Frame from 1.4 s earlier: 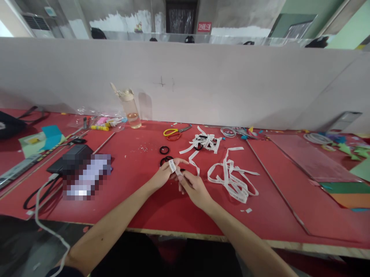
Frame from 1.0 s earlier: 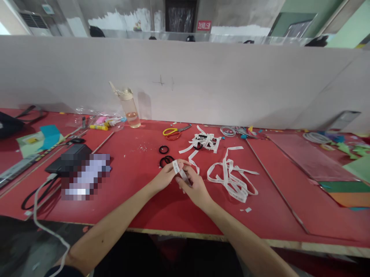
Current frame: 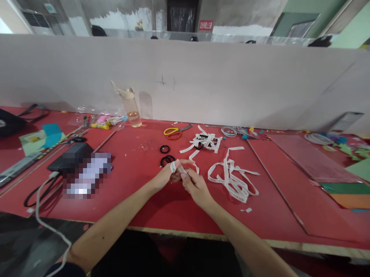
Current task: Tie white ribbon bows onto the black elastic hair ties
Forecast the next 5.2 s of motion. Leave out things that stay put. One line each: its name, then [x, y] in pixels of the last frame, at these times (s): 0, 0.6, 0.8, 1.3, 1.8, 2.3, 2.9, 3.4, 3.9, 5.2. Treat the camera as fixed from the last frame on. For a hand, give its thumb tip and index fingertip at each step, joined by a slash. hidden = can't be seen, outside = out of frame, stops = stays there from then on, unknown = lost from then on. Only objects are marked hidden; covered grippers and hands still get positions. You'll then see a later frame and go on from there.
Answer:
white printed ribbon strip: [176, 167] [173, 166] [173, 163] [179, 179] [180, 184] [181, 181] [182, 170] [190, 173] [191, 174] [190, 182]
left hand: [181, 160]/[194, 167] [174, 153]/[182, 149] [160, 143]/[169, 140] [166, 149]/[174, 145] [185, 173]/[192, 162] [186, 169]/[190, 158] [184, 163]/[187, 155] [186, 175]/[187, 173] [192, 180]/[189, 180] [187, 179]/[192, 173]
right hand: [182, 174]/[179, 180] [178, 177]/[174, 187] [189, 177]/[185, 189] [197, 169]/[194, 174] [181, 172]/[175, 171] [181, 172]/[184, 175] [182, 172]/[184, 177] [190, 170]/[189, 176] [199, 167]/[197, 175] [196, 191]/[193, 197]

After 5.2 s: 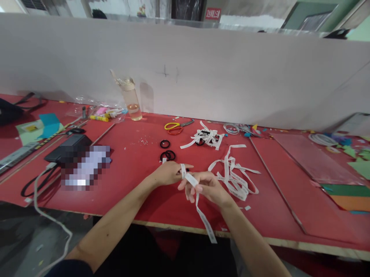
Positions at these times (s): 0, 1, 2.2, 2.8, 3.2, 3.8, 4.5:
white printed ribbon strip: [190, 178] [194, 168] [178, 171] [176, 166] [174, 164] [177, 164] [172, 170]
left hand: [187, 174]/[192, 169] [193, 186]/[191, 183] [190, 178]/[196, 177] [177, 154]/[192, 158] [178, 154]/[191, 155] [184, 158]/[195, 158] [181, 159]/[196, 156]
right hand: [196, 187]/[192, 194] [201, 168]/[196, 172] [188, 168]/[183, 159] [188, 168]/[187, 170] [182, 173]/[181, 175] [177, 180]/[171, 178] [170, 195]/[166, 173]

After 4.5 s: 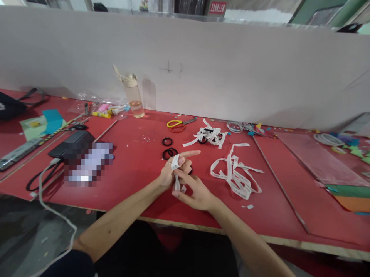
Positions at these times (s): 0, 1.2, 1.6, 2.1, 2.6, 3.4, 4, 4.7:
white printed ribbon strip: [176, 167] [185, 165] [185, 164] [186, 166] [184, 176] [184, 172] [188, 168] [173, 154]
left hand: [185, 157]/[200, 154] [184, 170]/[195, 153] [182, 171]/[194, 154] [182, 174]/[195, 162] [181, 179]/[184, 180] [180, 178]/[189, 175] [194, 175]/[200, 165] [173, 148]/[188, 141]
right hand: [174, 193]/[170, 170] [187, 169]/[186, 171] [186, 171]/[184, 170] [185, 173]/[184, 172] [184, 178]/[184, 178] [182, 182]/[185, 182] [217, 154]/[215, 172] [200, 166]/[195, 165]

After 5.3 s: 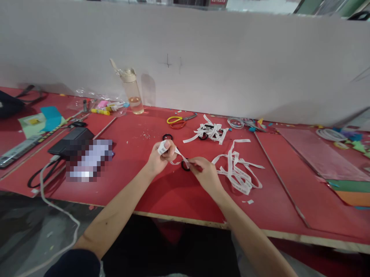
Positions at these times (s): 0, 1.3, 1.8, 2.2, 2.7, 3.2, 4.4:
white printed ribbon strip: [168, 149] [165, 149] [165, 149] [169, 152] [176, 157] stops
black elastic hair tie: [186, 165] [180, 170] [181, 166] [185, 164] [186, 166] [186, 162] [186, 162]
left hand: [170, 142]/[170, 156] [166, 140]/[167, 156] [167, 141]/[168, 156] [176, 147]/[178, 161] [188, 155]/[188, 162] [189, 153]/[181, 162] [188, 154]/[180, 161]
right hand: [189, 163]/[185, 163] [182, 177]/[181, 150] [184, 173]/[182, 154] [190, 171]/[189, 156] [195, 172]/[193, 161] [190, 167]/[192, 154] [184, 172]/[185, 151]

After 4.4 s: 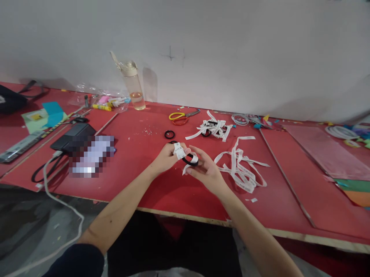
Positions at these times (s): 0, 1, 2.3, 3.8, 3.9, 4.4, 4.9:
white printed ribbon strip: [180, 152] [180, 153] [183, 157] stops
black elastic hair tie: [190, 159] [191, 162] [200, 158] [203, 155] [203, 155] [200, 157] [200, 157]
left hand: [192, 151]/[183, 158] [192, 151]/[184, 161] [196, 159]/[204, 155] [199, 160]/[206, 149] [200, 160]/[206, 149] [198, 158]/[206, 150] [199, 161]/[208, 154]
right hand: [187, 170]/[188, 147] [194, 163]/[186, 162] [197, 160]/[198, 163] [203, 157]/[207, 172] [201, 158]/[206, 172] [193, 163]/[194, 169] [199, 160]/[202, 173]

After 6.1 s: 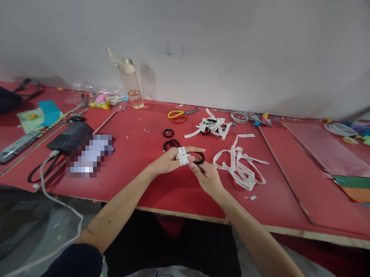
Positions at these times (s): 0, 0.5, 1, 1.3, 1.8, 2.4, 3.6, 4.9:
black elastic hair tie: [196, 158] [195, 157] [196, 157] [194, 157] [195, 157] [196, 157] [197, 158] [191, 166]
left hand: [196, 159]/[203, 151] [195, 156]/[201, 152] [194, 157]/[202, 148] [193, 156]/[201, 144] [193, 151]/[202, 143] [188, 150]/[206, 148] [193, 152]/[203, 163] [197, 153]/[204, 158]
right hand: [189, 163]/[190, 171] [190, 165]/[190, 171] [190, 164]/[187, 169] [192, 164]/[185, 162] [190, 165]/[184, 159] [191, 164]/[183, 161] [198, 160]/[201, 173] [186, 168]/[190, 177]

